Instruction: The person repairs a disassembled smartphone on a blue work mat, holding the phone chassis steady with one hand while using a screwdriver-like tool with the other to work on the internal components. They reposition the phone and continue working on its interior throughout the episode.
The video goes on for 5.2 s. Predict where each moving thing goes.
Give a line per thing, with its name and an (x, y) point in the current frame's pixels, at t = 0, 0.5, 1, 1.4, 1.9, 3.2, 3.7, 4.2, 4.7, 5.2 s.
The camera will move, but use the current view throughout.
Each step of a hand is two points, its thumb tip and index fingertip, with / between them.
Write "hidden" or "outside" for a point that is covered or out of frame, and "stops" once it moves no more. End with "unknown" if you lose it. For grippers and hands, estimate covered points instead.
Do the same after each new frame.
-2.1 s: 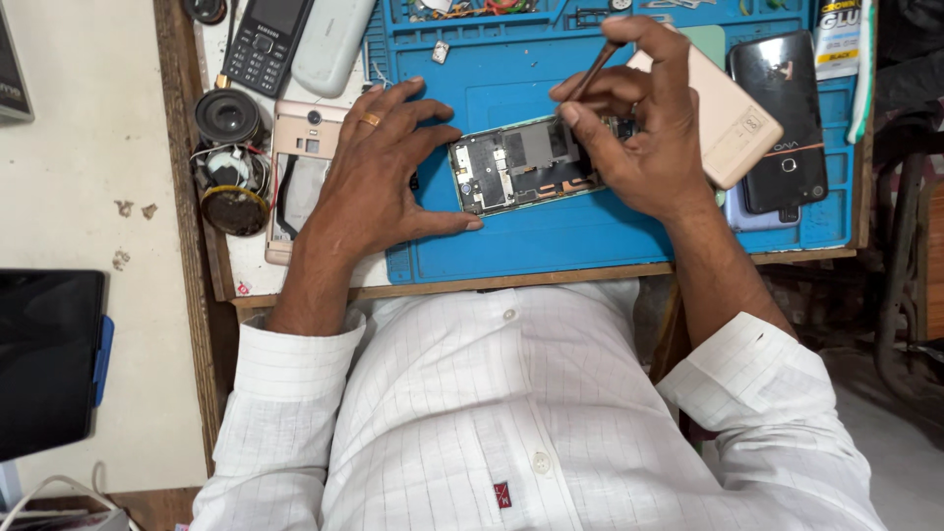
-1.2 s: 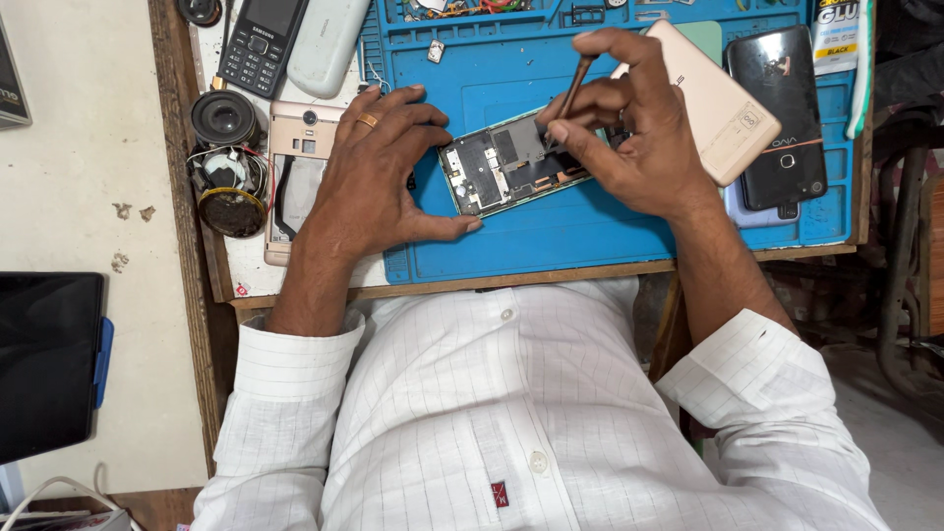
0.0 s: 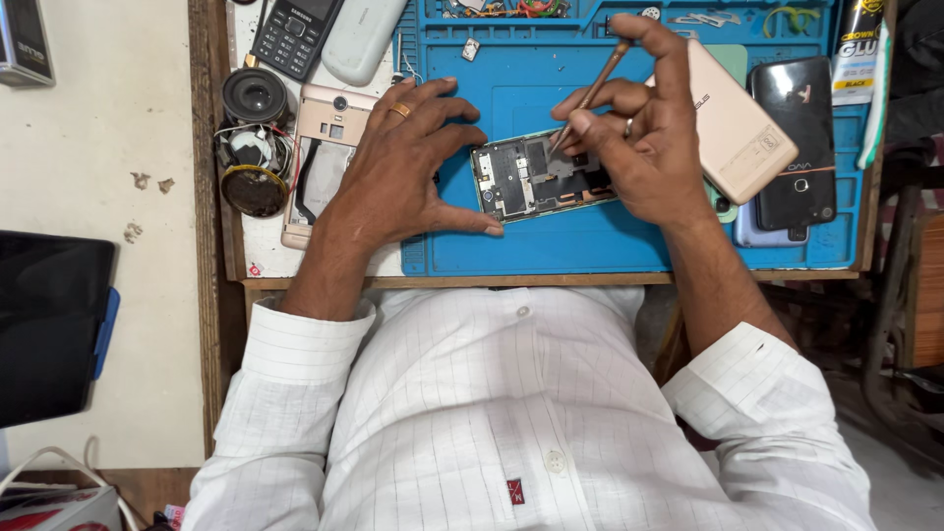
brown precision screwdriver: (590, 93) (607, 81) (603, 83) (583, 72) (525, 87) (507, 113) (507, 105) (505, 109) stops
right hand: (581, 116)/(625, 37) (598, 104)/(653, 27) (595, 106)/(646, 32) (572, 105)/(626, 22) (517, 104)/(546, 47) (498, 137)/(510, 76) (488, 132)/(513, 58) (497, 134)/(512, 65) (489, 130)/(512, 65) (498, 138)/(509, 77)

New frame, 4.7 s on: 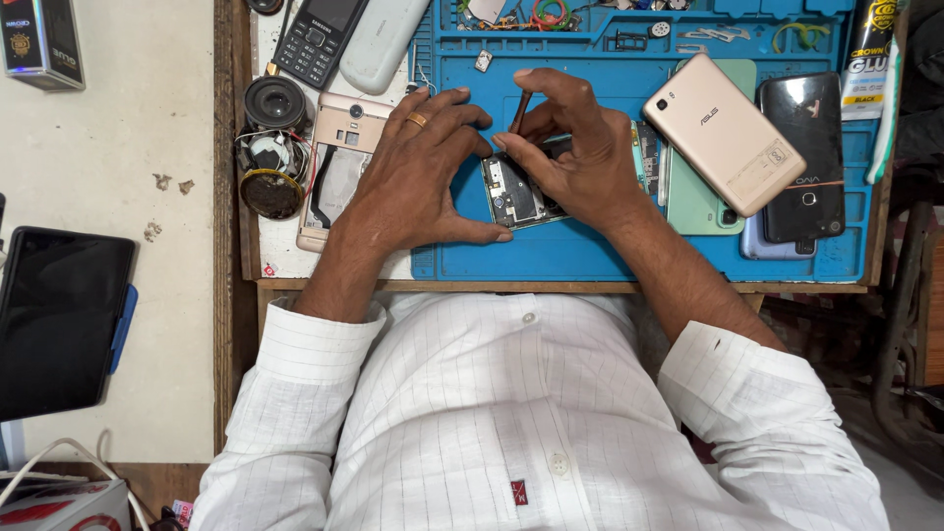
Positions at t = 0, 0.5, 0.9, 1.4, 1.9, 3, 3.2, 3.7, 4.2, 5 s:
right hand: (501, 139)/(524, 77) (509, 146)/(522, 88) (503, 149)/(512, 93) (507, 152)/(511, 97) (503, 146)/(519, 80) (502, 146)/(521, 74) (499, 145)/(524, 73) (500, 147)/(518, 81) (498, 147)/(508, 78) (502, 152)/(517, 90)

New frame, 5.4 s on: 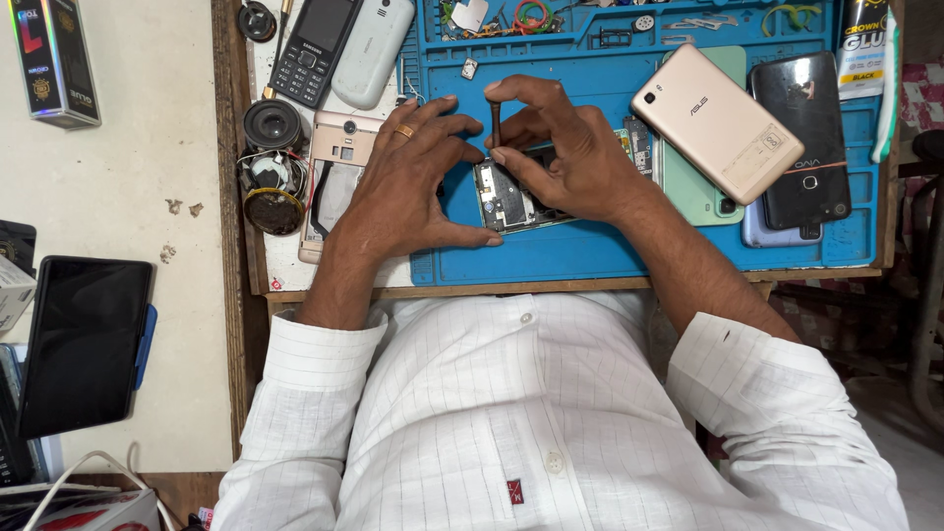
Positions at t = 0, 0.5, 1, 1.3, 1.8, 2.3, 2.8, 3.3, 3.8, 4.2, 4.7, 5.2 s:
brown precision screwdriver: (496, 125) (499, 120) (513, 100) (503, 111) (499, 119) (498, 123) (496, 122) (498, 116) (499, 117) (496, 120) (496, 122) (501, 116)
right hand: (494, 157)/(498, 88) (489, 157)/(503, 78) (504, 135)/(529, 58) (500, 147)/(510, 65) (490, 159)/(501, 79) (492, 161)/(503, 87) (492, 157)/(500, 86) (496, 152)/(506, 73) (497, 151)/(504, 75) (496, 155)/(502, 84) (493, 155)/(504, 92) (498, 149)/(505, 76)

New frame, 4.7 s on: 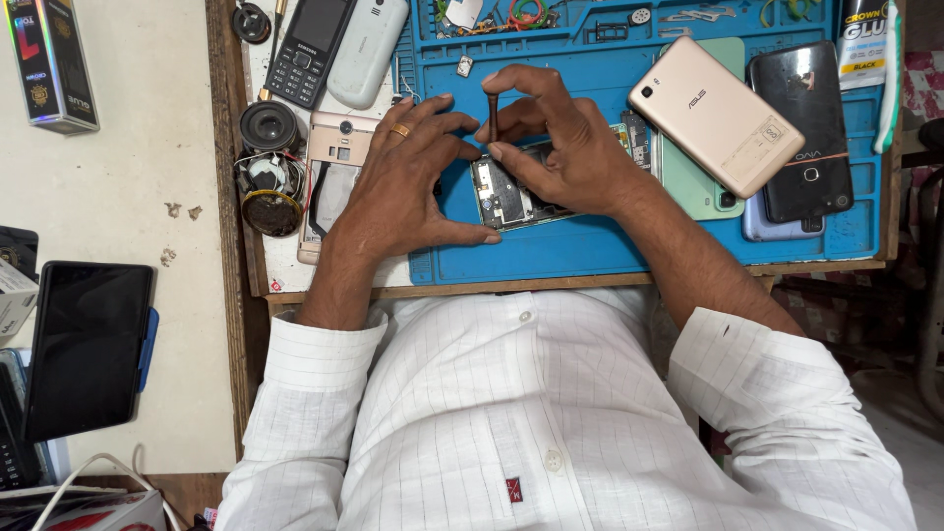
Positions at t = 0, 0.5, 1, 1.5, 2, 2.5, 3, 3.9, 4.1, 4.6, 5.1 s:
right hand: (491, 152)/(500, 89) (496, 146)/(501, 73) (492, 147)/(499, 71) (484, 154)/(498, 74) (492, 152)/(499, 74) (494, 142)/(504, 61) (493, 144)/(501, 69) (491, 153)/(492, 76) (496, 144)/(501, 64) (495, 145)/(500, 66) (488, 160)/(482, 90)

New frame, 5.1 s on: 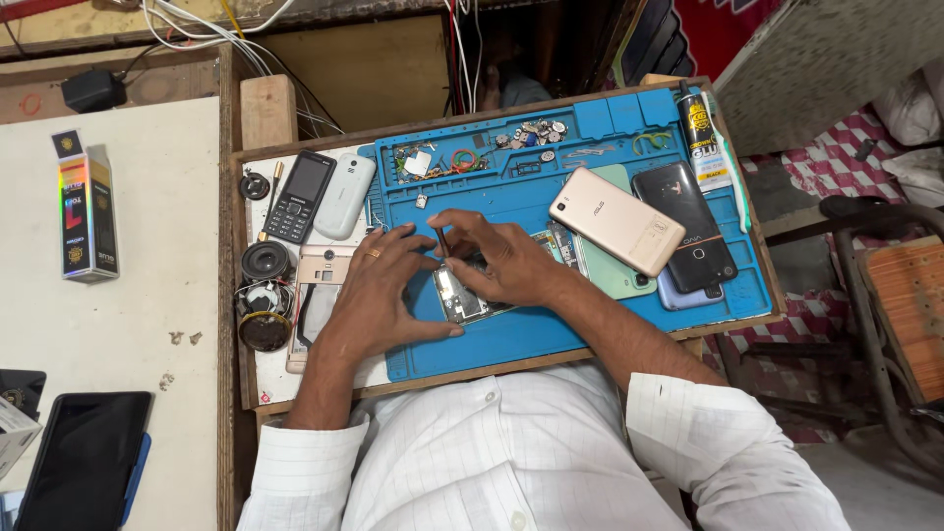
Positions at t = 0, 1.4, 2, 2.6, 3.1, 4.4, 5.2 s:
brown precision screwdriver: (444, 245) (454, 228) stops
right hand: (449, 269)/(436, 217) (454, 255)/(455, 197) stops

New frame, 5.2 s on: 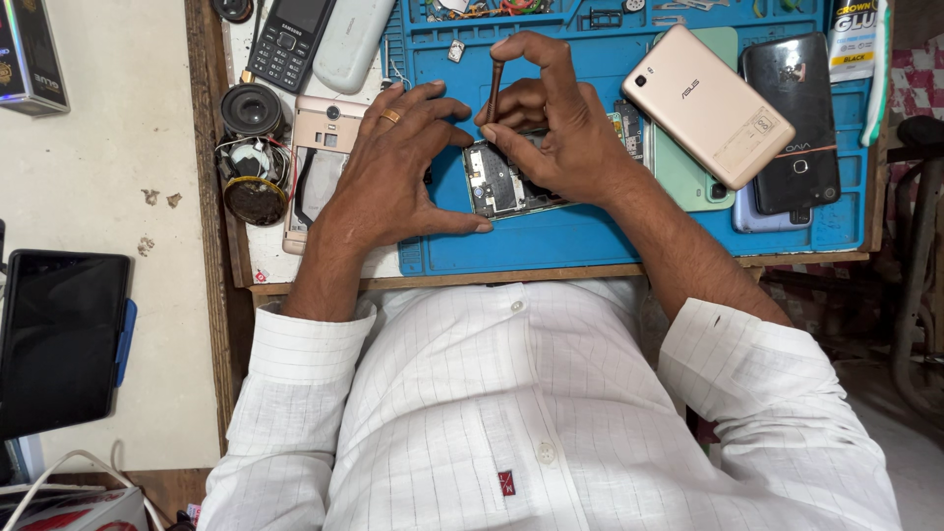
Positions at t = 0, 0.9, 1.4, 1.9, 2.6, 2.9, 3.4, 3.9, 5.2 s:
brown precision screwdriver: (493, 97) (489, 100) (491, 95) (493, 91) (489, 101) (487, 102) (491, 93) (492, 91) (497, 78)
right hand: (487, 130)/(507, 57) (484, 136)/(497, 56) (489, 131)/(501, 47) (488, 127)/(511, 47) (475, 137)/(497, 56) (489, 137)/(498, 63) (484, 127)/(506, 52) (485, 126)/(502, 47) (484, 110)/(526, 14)

